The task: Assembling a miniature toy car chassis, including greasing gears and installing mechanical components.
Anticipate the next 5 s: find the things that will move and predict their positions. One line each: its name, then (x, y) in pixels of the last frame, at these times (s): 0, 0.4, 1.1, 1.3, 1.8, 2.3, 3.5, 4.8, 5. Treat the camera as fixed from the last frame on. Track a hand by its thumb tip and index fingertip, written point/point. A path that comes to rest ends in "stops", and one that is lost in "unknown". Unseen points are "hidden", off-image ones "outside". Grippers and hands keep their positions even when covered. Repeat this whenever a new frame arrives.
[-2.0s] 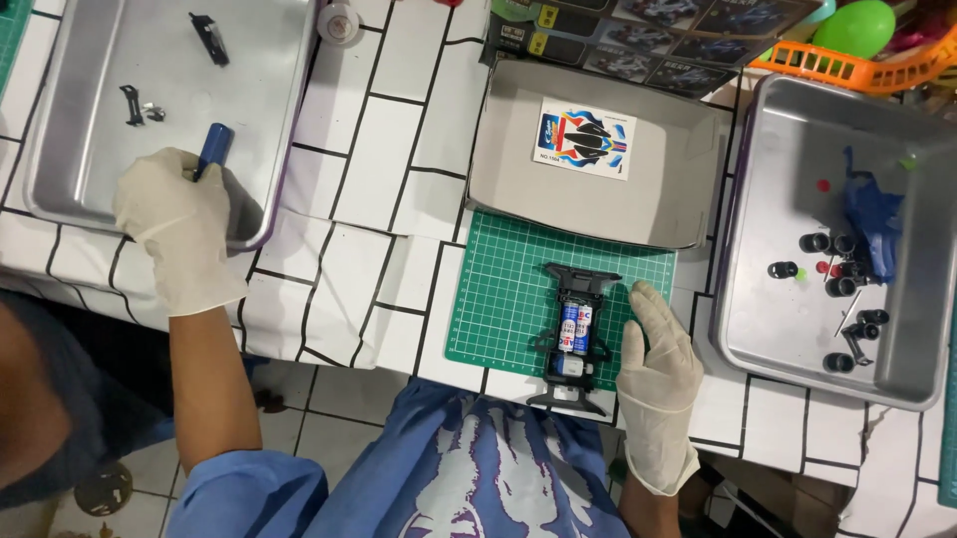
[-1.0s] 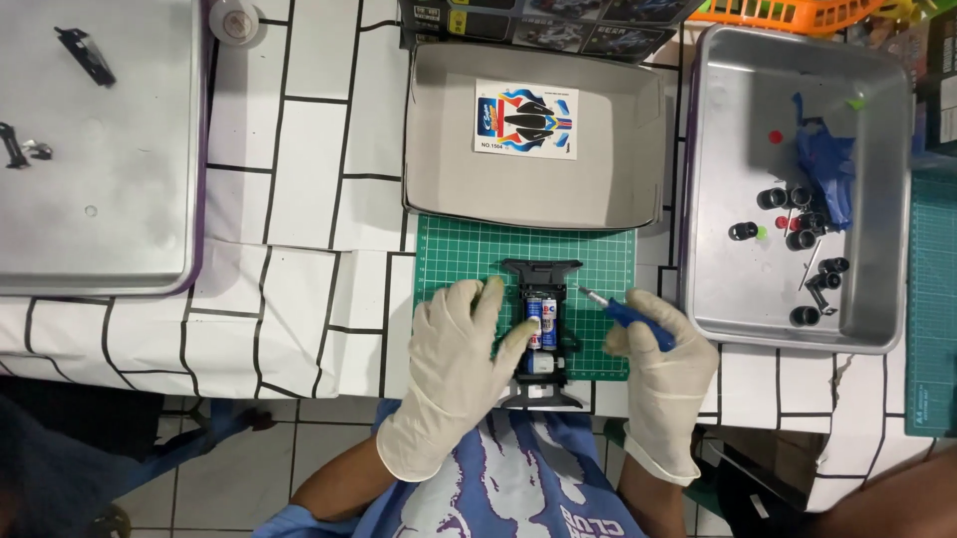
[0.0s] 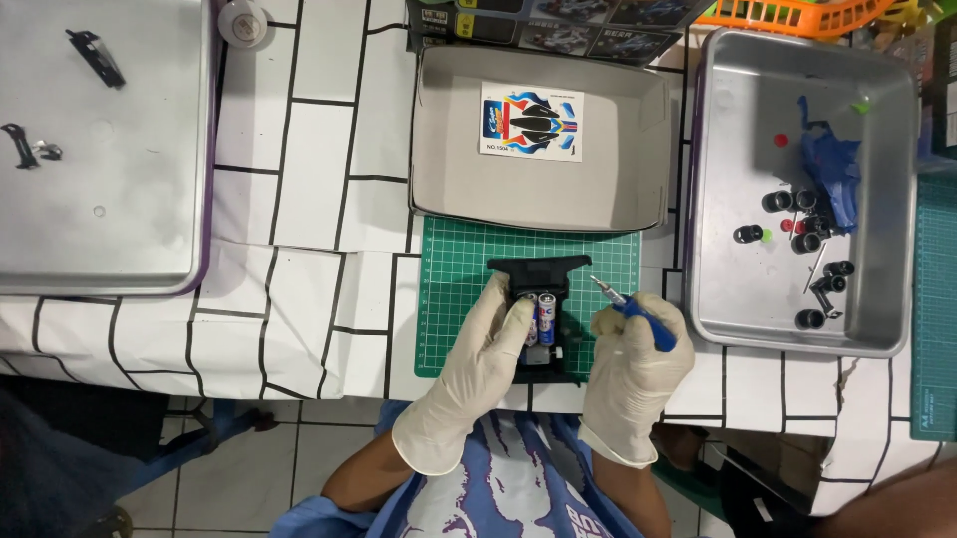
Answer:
blue-handled screwdriver: (637, 312) (689, 336) (627, 308) (616, 317) (620, 332) (622, 333) (624, 332) (649, 335) (655, 337)
pair of blue and white batteries: (538, 318) (548, 329) (542, 327) (543, 332) (547, 326) (546, 323) (546, 323) (550, 306) (558, 300)
left hand: (528, 304)/(541, 277) (538, 307)/(550, 299) (528, 310)/(544, 301) (524, 313)/(537, 307) (546, 310)/(550, 300) (560, 323)/(551, 302) (562, 322)/(554, 306) (565, 311)/(540, 287) (568, 305)/(538, 267)
right hand: (640, 320)/(641, 304) (673, 326)/(690, 322) (623, 314)/(642, 298) (603, 315)/(622, 307) (609, 330)/(612, 315) (608, 329)/(608, 317) (606, 325)/(606, 319) (636, 328)/(639, 312) (638, 328)/(639, 313)

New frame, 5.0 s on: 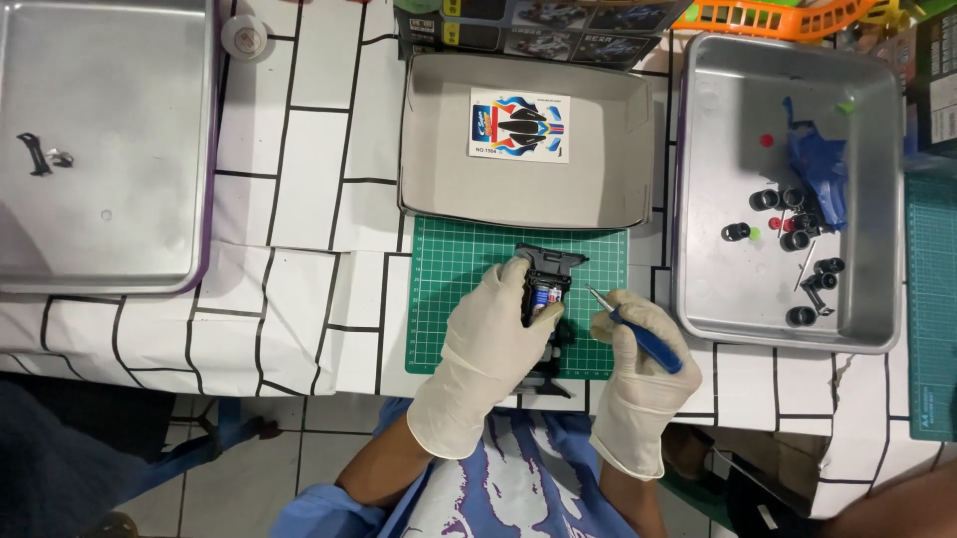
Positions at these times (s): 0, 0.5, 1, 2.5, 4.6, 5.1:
blue-handled screwdriver: (639, 333) (616, 317) (441, 293) (170, 235) stops
pair of blue and white batteries: (547, 300) (566, 306) (549, 303) (535, 301) hidden (117, 223)
left hand: (556, 305)/(527, 268) (557, 308)/(525, 267) (447, 311)/(451, 290) (557, 393)/(516, 284) unknown
right hand: (621, 325)/(623, 310) (619, 326)/(621, 294) (551, 364)/(555, 326) (532, 304)/(539, 278) (670, 311)/(660, 301) (729, 246)/(730, 222)

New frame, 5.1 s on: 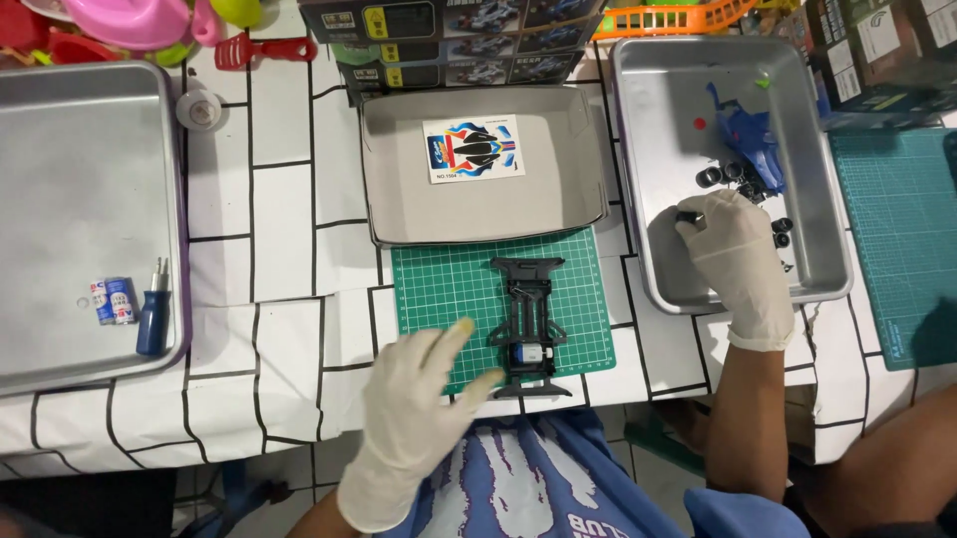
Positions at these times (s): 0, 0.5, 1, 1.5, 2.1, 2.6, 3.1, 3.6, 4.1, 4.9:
black toy wheel: (688, 220) (712, 237) (767, 270) (767, 270) (767, 270) (767, 270) hidden hidden hidden hidden
blue car body shell: (752, 142) (752, 142) (749, 132) (745, 125) (744, 114) stops
tiny thin dark part: hidden hidden hidden hidden hidden hidden hidden (742, 164) (666, 234) (534, 287)
left hand: (499, 368)/(466, 323) (547, 353)/(510, 284) (537, 351)/(506, 282) (536, 350)/(504, 290) (536, 350)/(504, 291) (535, 349)/(504, 292) (533, 349)/(503, 292) (533, 348)/(504, 292) (516, 326)/(482, 288) (517, 320)/(503, 291)
right hand: (684, 227)/(681, 206) (742, 248)/(700, 227) (762, 183)/(748, 173) (754, 182)/(750, 180) (778, 180)/(760, 168) (761, 174)/(753, 162) (768, 182)/(756, 178) (758, 174)/(741, 160) (665, 243)/(670, 228) (539, 292)/(542, 284)

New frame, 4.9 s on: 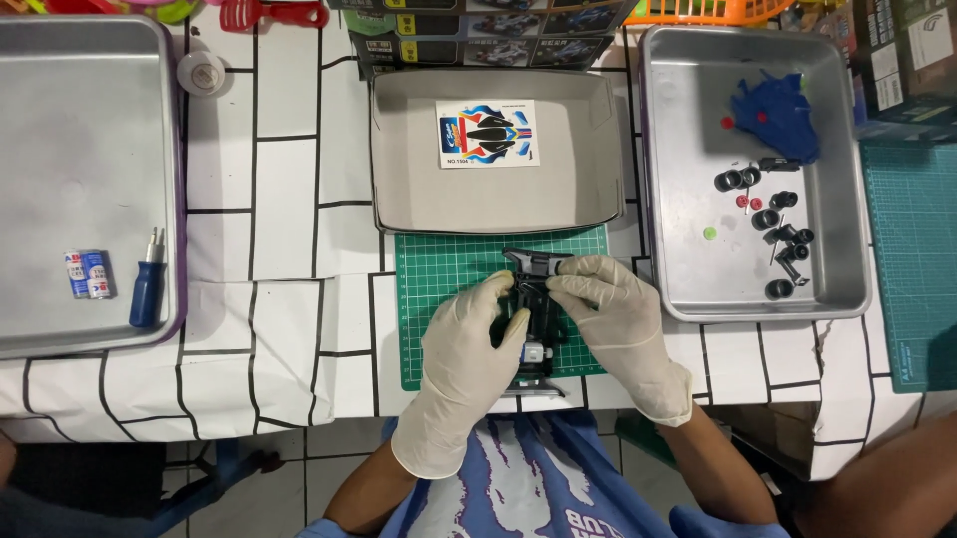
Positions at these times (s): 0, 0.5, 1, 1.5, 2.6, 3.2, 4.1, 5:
black toy car chassis: (534, 321) (531, 335) (522, 335) (527, 338) (525, 336) (523, 337) stops
flat black gear cover: (779, 164) (779, 164) (779, 164) (779, 164) (781, 160) (770, 167) (515, 305) (519, 309)
left hand: (525, 314)/(512, 283) (518, 315)/(518, 291) (501, 307)/(508, 302) (509, 310)/(513, 303) (507, 313)/(497, 287) (505, 317)/(495, 291) (492, 319)/(501, 299) (494, 320)/(504, 306)
right hand: (549, 286)/(552, 278) (551, 297)/(553, 288) (565, 298)/(559, 290) (537, 316)/(559, 257) (831, 176)/(807, 174) (753, 195)/(777, 177) (539, 308)/(535, 303) (542, 318)/(537, 299)

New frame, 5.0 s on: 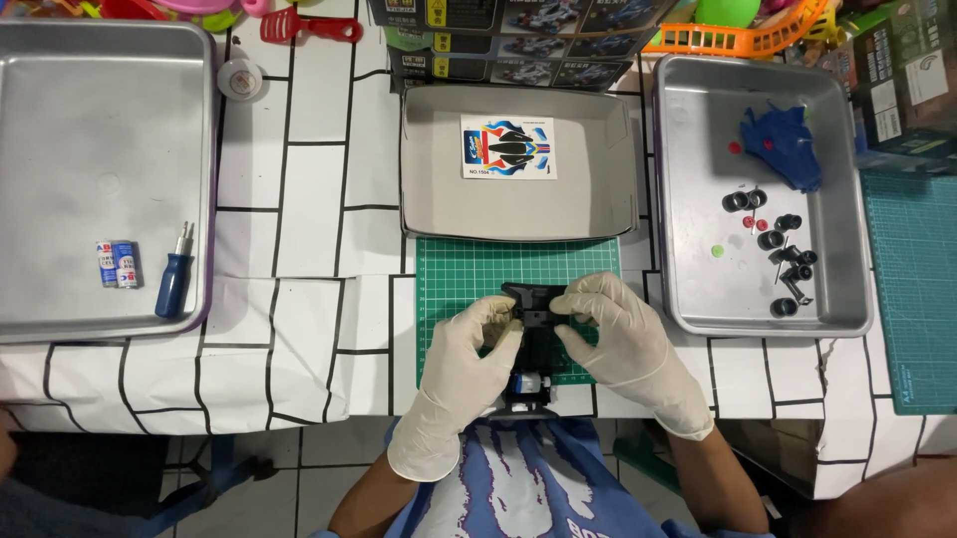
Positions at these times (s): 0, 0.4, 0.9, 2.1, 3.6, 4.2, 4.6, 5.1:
black toy car chassis: (534, 350) (532, 351) (530, 351) (539, 359) (507, 326) (514, 329) stops
flat black gear cover: (535, 317) (531, 315) (529, 317) (543, 335) (510, 293) (520, 291) (517, 292) (526, 289)
left hand: (510, 327)/(520, 313) (509, 331)/(519, 317) (508, 333)/(518, 314) (522, 337)/(534, 324) (493, 316)/(484, 276) (487, 321)/(487, 273) (487, 323)/(486, 279) (498, 322)/(496, 289)
right hand: (555, 327)/(552, 308) (551, 320)/(549, 310) (552, 322)/(550, 313) (553, 339)/(556, 340) (789, 306)/(783, 294) (805, 271)/(805, 292) (783, 255)/(783, 262) (789, 234)/(795, 222)

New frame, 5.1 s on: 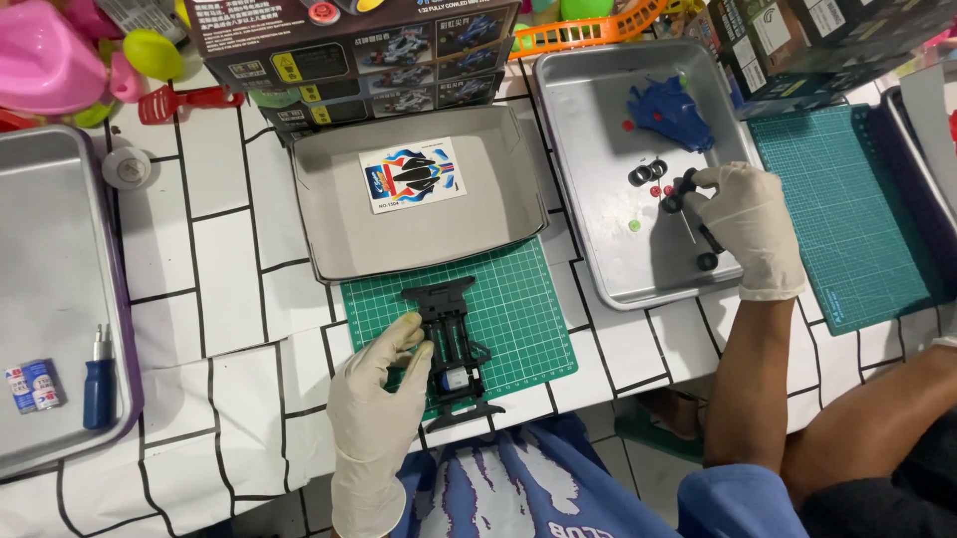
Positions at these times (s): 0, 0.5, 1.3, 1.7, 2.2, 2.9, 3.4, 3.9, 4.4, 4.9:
flat black gear cover: (443, 312) (438, 315) (433, 314) (423, 314) stops
small black motor housing: (656, 169) (655, 167) (631, 202) (452, 342) (455, 354) (468, 374) (459, 379) (473, 406) (481, 417) (477, 387)
left hand: (428, 350)/(417, 318) (424, 357)/(416, 326) (425, 353)/(419, 326) (450, 361)/(436, 315) (458, 371)/(453, 330) (460, 381)/(447, 346) (446, 385)/(440, 348) (470, 413)/(454, 379) (470, 416)/(456, 388) (465, 389)/(458, 373)
right hand: (690, 196)/(693, 183) (667, 170)/(662, 153) (621, 218)/(626, 189) (454, 356)/(454, 331) (472, 357)/(465, 341) (477, 388)/(481, 356) (471, 397)/(471, 367) (474, 412)/(483, 378) (487, 418)/(491, 395) (478, 385)/(486, 377)

